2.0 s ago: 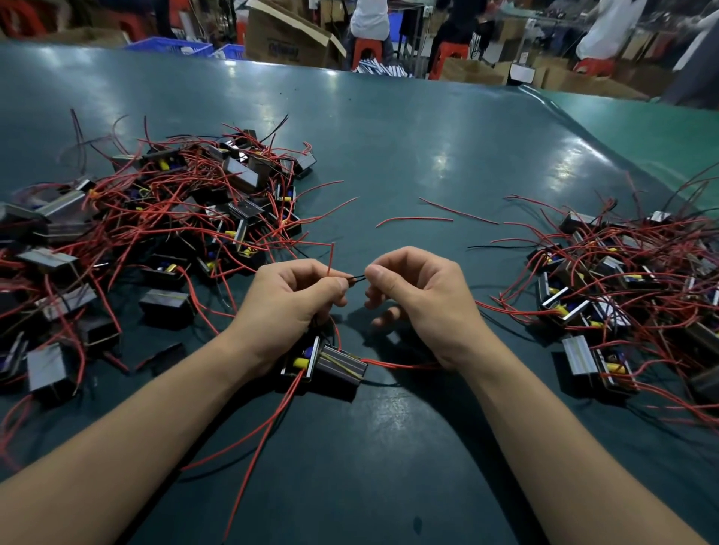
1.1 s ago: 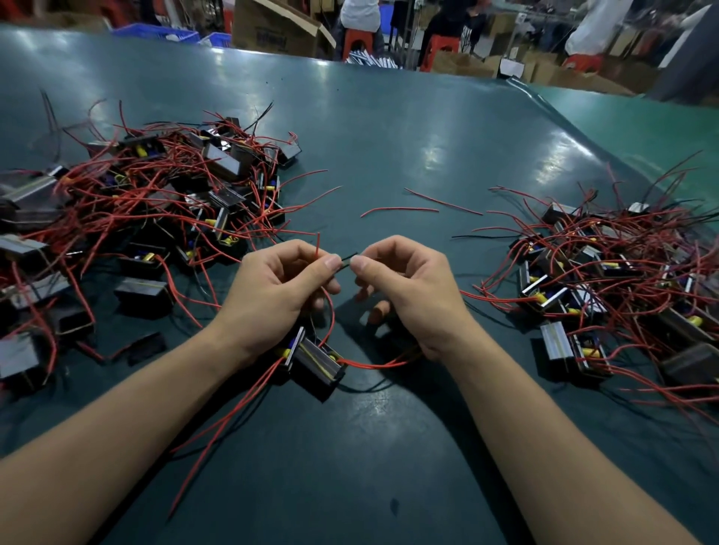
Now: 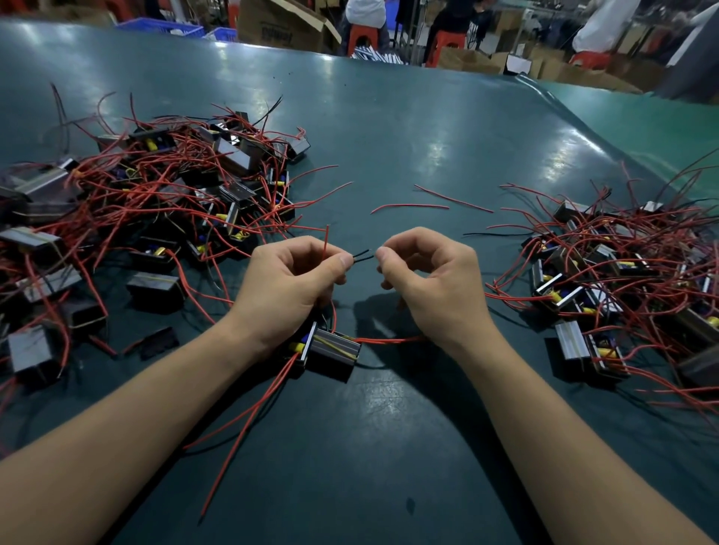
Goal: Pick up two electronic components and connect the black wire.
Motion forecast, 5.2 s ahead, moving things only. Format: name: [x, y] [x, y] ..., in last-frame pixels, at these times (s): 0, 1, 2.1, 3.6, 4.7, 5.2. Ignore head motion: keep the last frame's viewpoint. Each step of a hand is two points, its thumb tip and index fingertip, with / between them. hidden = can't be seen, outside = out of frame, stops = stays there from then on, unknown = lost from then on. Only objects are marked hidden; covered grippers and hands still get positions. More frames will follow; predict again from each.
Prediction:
black box component with red and black wires: [335, 351] [333, 354] [333, 353] [339, 348] [360, 330] [343, 333]
left hand: [348, 257]/[347, 266] [356, 268]/[355, 276] [356, 265]/[358, 270] [350, 248]/[352, 253] [346, 243]/[338, 225] [342, 238]/[338, 238]
right hand: [377, 251]/[380, 259] [373, 253]/[379, 279] [377, 247]/[380, 277] [378, 239]/[388, 270] [381, 241]/[379, 249] [377, 242]/[384, 247]

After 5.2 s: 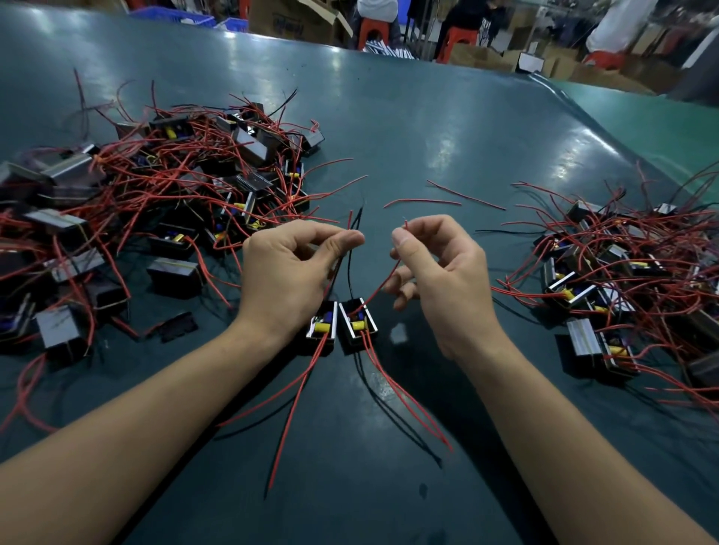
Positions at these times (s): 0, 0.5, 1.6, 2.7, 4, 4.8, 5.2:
black box component with red and black wires: [358, 323] [352, 322] [343, 327] [342, 336] [344, 334] [341, 334] [336, 326]
left hand: [361, 230]/[357, 229] [347, 221]/[342, 211] [377, 253]/[370, 255] [381, 269]/[381, 264] [380, 270]/[382, 267] [378, 266]/[377, 266] [369, 258]/[368, 257]
right hand: [394, 234]/[401, 239] [396, 240]/[411, 238] [379, 249]/[385, 238] [401, 251]/[404, 267] [392, 255]/[401, 265] [401, 251]/[398, 261] [399, 251]/[392, 247]

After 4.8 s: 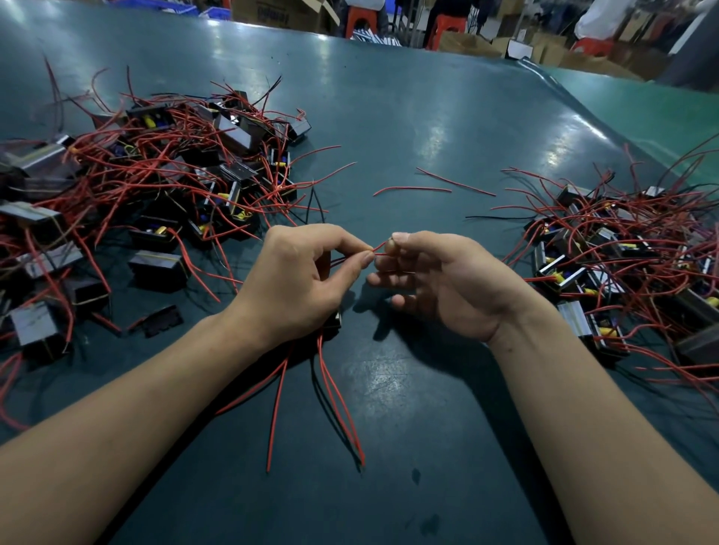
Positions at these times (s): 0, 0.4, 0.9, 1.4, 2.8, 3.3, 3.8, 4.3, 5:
left hand: [367, 253]/[367, 253] [357, 246]/[357, 244] [364, 253]/[361, 254] [358, 243]/[358, 241] [350, 237]/[344, 244] [360, 252]/[359, 255] [355, 244]/[354, 246] [362, 247]/[361, 249] [345, 240]/[347, 242]
right hand: [390, 238]/[387, 248] [388, 237]/[381, 233] [382, 236]/[395, 246] [391, 229]/[392, 230] [373, 231]/[371, 234] [372, 255]/[377, 269] [375, 250]/[384, 245] [375, 244]/[374, 272] [355, 248]/[364, 268]

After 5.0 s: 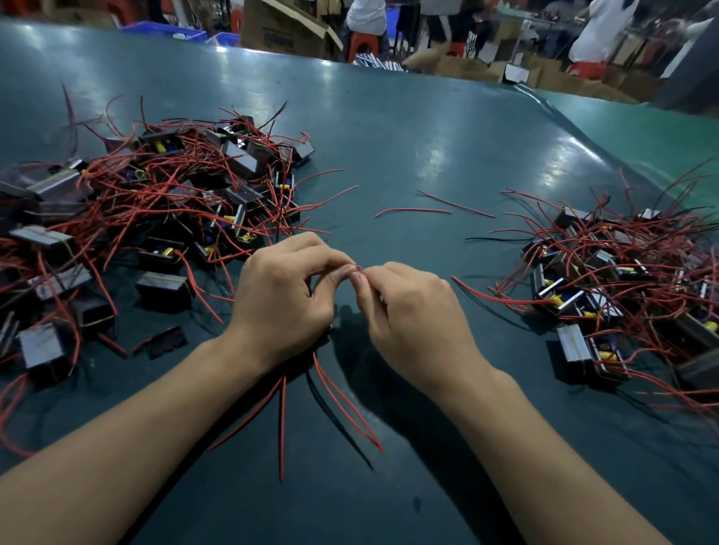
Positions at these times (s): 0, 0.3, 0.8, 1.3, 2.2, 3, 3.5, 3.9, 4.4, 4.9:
black box component with red and black wires: hidden hidden [303, 322] [482, 238] [610, 239] stops
black box component with red and black wires: hidden [324, 328] [331, 325] [504, 234] [638, 248] stops
black box component with red and black wires: hidden hidden hidden hidden hidden [398, 289] [394, 304] [414, 314] [396, 334] [390, 338]
black box component with red and black wires: hidden hidden hidden hidden hidden hidden [318, 295] [320, 318] [315, 316] [314, 301]
left hand: [346, 263]/[348, 265] [333, 225]/[343, 220] [209, 217]/[266, 244] [274, 200]/[298, 250] [255, 245]/[231, 214] [264, 240]/[265, 223] [358, 294]/[333, 263] [304, 229]/[304, 249] [313, 226]/[293, 259] [297, 261]/[284, 234]
right hand: [356, 271]/[364, 290] [369, 259]/[373, 273] [284, 324]/[312, 297] [456, 233]/[493, 222] [440, 241]/[451, 234] [382, 258]/[377, 253] [381, 273]/[378, 264] [401, 247]/[398, 244] [397, 252]/[383, 252] [404, 246]/[390, 243]

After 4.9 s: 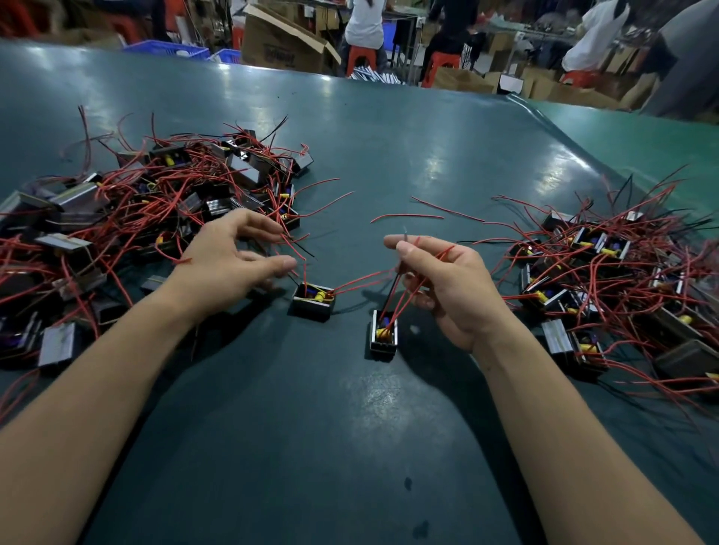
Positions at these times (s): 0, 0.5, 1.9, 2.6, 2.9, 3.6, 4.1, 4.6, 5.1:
black box component with red and black wires: [384, 334] [377, 357] [400, 388] [387, 390] [381, 391] [346, 366] [349, 368] [337, 386] [341, 402]
black box component with red and black wires: [313, 301] [322, 299] [348, 332] [358, 334] [368, 340] [340, 317] [345, 318] [341, 314] [352, 323]
left hand: [298, 263]/[285, 239] [321, 262]/[297, 251] [344, 286]/[356, 289] [359, 301]/[361, 303] [365, 321]/[366, 320] [350, 289]/[356, 283] [357, 284]/[358, 288] [357, 275]/[360, 280] [367, 295]/[367, 296]
right hand: [396, 248]/[383, 245] [380, 270]/[380, 253] [410, 281]/[407, 276] [375, 287]/[380, 287] [380, 278]/[389, 278] [392, 262]/[401, 267] [388, 254]/[398, 259] [361, 270]/[366, 267] [365, 274]/[365, 282]

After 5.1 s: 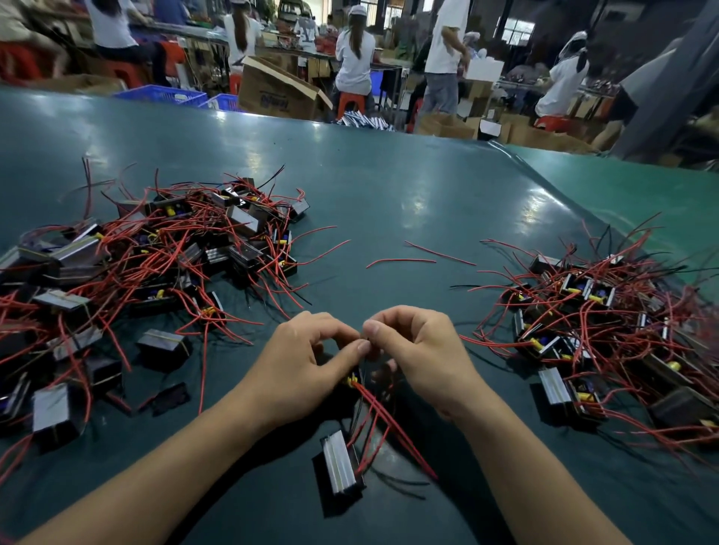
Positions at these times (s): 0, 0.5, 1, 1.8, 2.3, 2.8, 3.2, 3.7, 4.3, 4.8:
black box component with red and black wires: [342, 463] [341, 448] [334, 432] [325, 448] [328, 444] [328, 445] [326, 450] [324, 461] [311, 471] [298, 484]
black box component with red and black wires: [352, 376] [340, 372] [338, 360] [335, 366] [326, 369] [330, 351] [332, 355] [334, 361] [328, 377] [323, 391]
left hand: [367, 348]/[367, 348] [356, 338]/[365, 340] [350, 325]/[351, 331] [358, 330]/[362, 320] [355, 342]/[363, 338] [356, 337]/[360, 334] [357, 344]/[362, 343] [366, 352]/[369, 352] [366, 363]/[368, 359] [360, 359]/[360, 358]
right hand: [364, 326]/[364, 335] [364, 318]/[366, 326] [364, 319]/[365, 322] [364, 324]/[360, 321] [362, 327]/[358, 315] [360, 319]/[370, 338] [378, 329]/[369, 313] [375, 337]/[384, 360] [371, 344]/[366, 340] [363, 347]/[357, 347]

